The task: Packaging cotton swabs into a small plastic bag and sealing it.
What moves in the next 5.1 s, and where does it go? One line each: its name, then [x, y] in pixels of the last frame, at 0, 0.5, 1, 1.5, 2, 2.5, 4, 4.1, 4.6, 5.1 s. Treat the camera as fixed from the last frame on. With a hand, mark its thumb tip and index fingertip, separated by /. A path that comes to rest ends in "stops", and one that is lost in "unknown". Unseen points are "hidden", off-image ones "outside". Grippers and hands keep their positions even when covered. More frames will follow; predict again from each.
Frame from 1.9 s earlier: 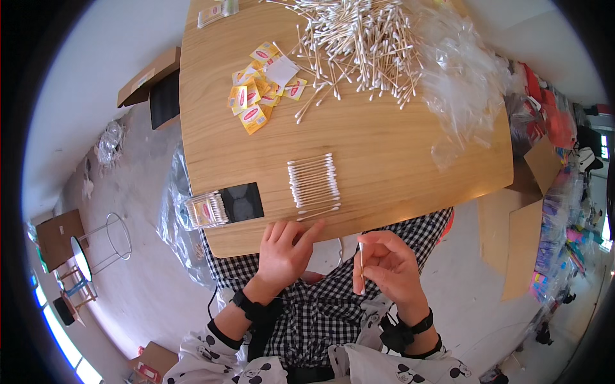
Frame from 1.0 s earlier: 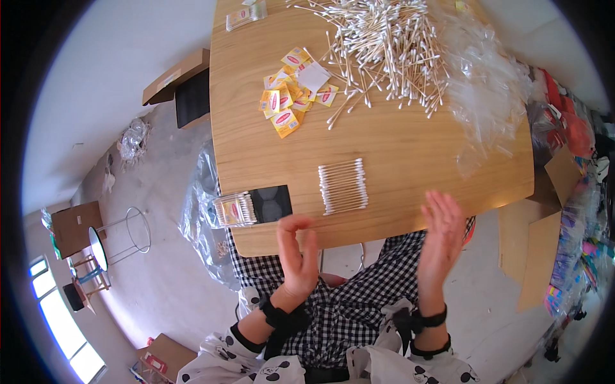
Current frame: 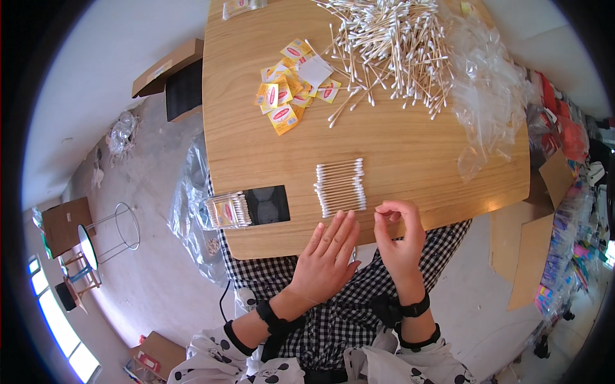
pair of cotton swabs: [344, 211] [348, 213] [346, 214] [346, 214] [359, 220] [449, 220] hidden hidden hidden hidden
left hand: [357, 263]/[357, 226] [362, 266]/[354, 223] [363, 269]/[356, 225] [344, 280]/[341, 274] [342, 276]/[337, 273] [351, 215]/[337, 159] [371, 226]/[339, 173] [370, 226]/[340, 173] unknown
right hand: [382, 213]/[388, 202] [376, 215]/[378, 204] [369, 213]/[367, 205] [387, 219]/[387, 210] [371, 221]/[370, 213] [451, 234]/[460, 227] [378, 207]/[373, 209] [379, 206]/[374, 207] [380, 206]/[371, 204] [380, 203]/[370, 199]

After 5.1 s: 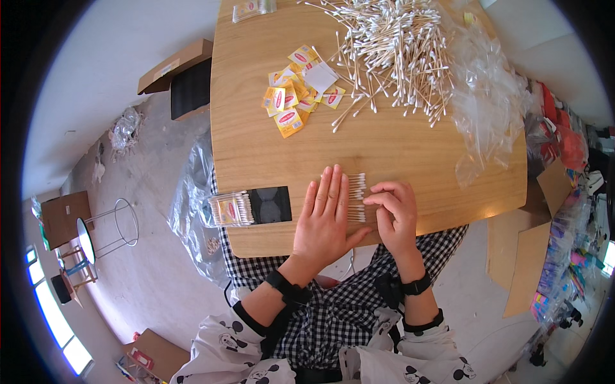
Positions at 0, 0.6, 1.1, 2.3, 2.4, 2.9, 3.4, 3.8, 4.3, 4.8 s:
row of cotton swabs: hidden hidden hidden [340, 204] [340, 204] [348, 207] [351, 207] [353, 207] [354, 212] [355, 217]
few cotton swabs: hidden hidden [355, 180] [388, 147] stops
right hand: [379, 207]/[369, 202] [380, 203]/[367, 195] [379, 201]/[370, 188] [405, 175]/[407, 158] [399, 188]/[395, 169] [373, 196]/[379, 179] [370, 198]/[371, 192] [378, 199]/[382, 196] [475, 266]/[480, 260] [445, 226]/[451, 213]

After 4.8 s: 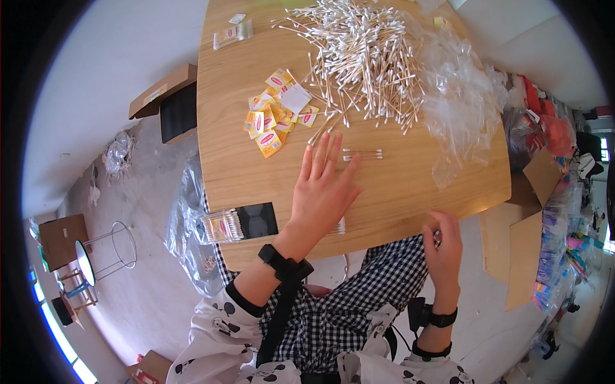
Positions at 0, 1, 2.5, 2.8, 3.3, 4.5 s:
row of cotton swabs: [338, 227] [323, 219] [321, 213] [334, 219] [333, 220] [323, 220]
single cotton swab: hidden hidden [312, 199] [332, 193] [386, 165] hidden
left hand: [356, 189]/[359, 156] [291, 217]/[302, 179] [352, 260]/[333, 224] [351, 261]/[336, 220] [349, 258]/[333, 218] [301, 228]/[282, 191]
right hand: [428, 228]/[433, 215] [340, 206]/[340, 181] [321, 195]/[317, 193] [334, 192]/[328, 178] [379, 174]/[377, 162] [432, 227]/[428, 204]

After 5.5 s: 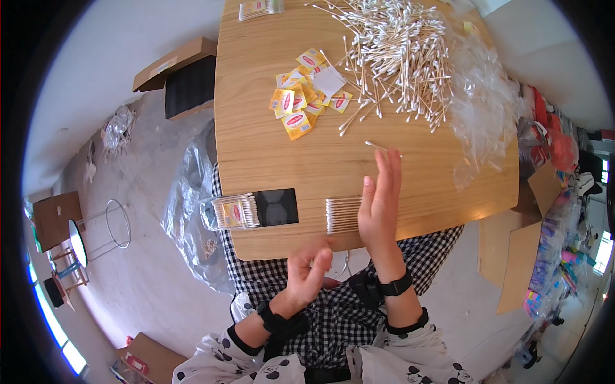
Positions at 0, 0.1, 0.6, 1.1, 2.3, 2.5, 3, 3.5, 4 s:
row of cotton swabs: [344, 215] [337, 215] [332, 214] [326, 207] [263, 208] [257, 209] [255, 209] [252, 210] [239, 213]
small plastic bag with yellow label: [234, 211] [234, 211] [234, 211] [234, 211] [260, 208] [261, 209] [261, 208] [261, 208] [253, 209]
left hand: [319, 249]/[325, 257] [330, 256]/[329, 267] [342, 247]/[340, 256] [318, 218]/[321, 183] [226, 176]/[235, 188] stops
right hand: [367, 178]/[380, 151] [354, 179]/[366, 150] [342, 182]/[352, 150] [344, 181]/[351, 150] [279, 173]/[276, 140] [275, 175]/[269, 141] [269, 179]/[257, 149] [267, 180]/[253, 150] [242, 180]/[246, 150]

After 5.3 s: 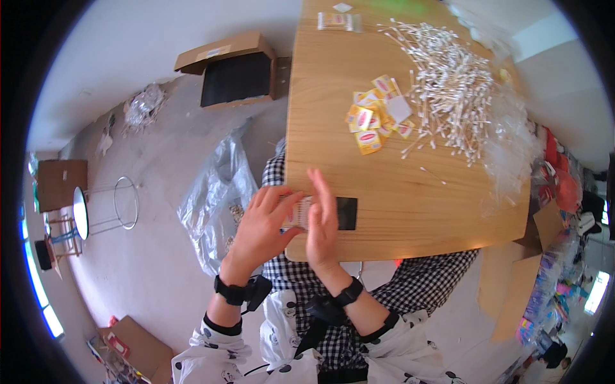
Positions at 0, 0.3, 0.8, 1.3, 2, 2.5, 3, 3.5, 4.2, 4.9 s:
small plastic bag with yellow label: [299, 212] [292, 215] [286, 212] stops
loose bunch of cotton swabs: hidden hidden [421, 130] [412, 178] [416, 183] [395, 199] [401, 203] [398, 201] [394, 195] [405, 211]
left hand: [298, 231]/[303, 197] [298, 235]/[299, 198] [388, 234]/[404, 201] [387, 214]/[391, 184] [405, 193]/[405, 182] [379, 226]/[384, 217] [395, 211]/[392, 195] [387, 186]/[380, 171] [413, 227]/[407, 183] [409, 238]/[400, 195]
right hand: [309, 207]/[314, 174] [382, 186]/[381, 151] [423, 146]/[420, 128] [416, 215]/[415, 198] [417, 221]/[419, 211] [406, 209]/[408, 195] [410, 217]/[417, 196] [402, 213]/[404, 201] [452, 198]/[452, 190] [416, 201]/[414, 192]

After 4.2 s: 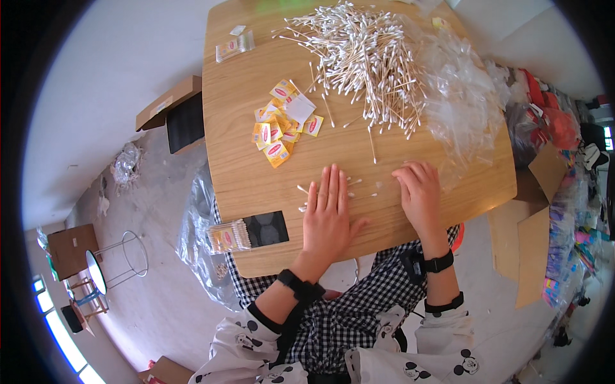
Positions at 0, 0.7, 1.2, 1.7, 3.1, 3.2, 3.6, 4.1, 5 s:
loose bunch of cotton swabs: [329, 195] [344, 209] [328, 214] [323, 215] [333, 212] [330, 213] [328, 210] stops
single cotton swab: hidden hidden hidden hidden hidden hidden hidden [328, 223] [335, 239]
left hand: [365, 221]/[342, 178] [363, 234]/[335, 193] [301, 211]/[302, 205] [290, 205]/[289, 199] [315, 213]/[312, 208] [315, 212]/[312, 207] [316, 215]/[312, 209] [317, 228]/[313, 219] [322, 239]/[328, 230]
right hand: [403, 179]/[398, 171] [355, 195]/[348, 186] [345, 206]/[353, 177] [337, 196]/[351, 165] [357, 240]/[361, 238] [344, 235]/[348, 233] [343, 216]/[345, 206] [343, 223]/[343, 221] [344, 247]/[349, 249]

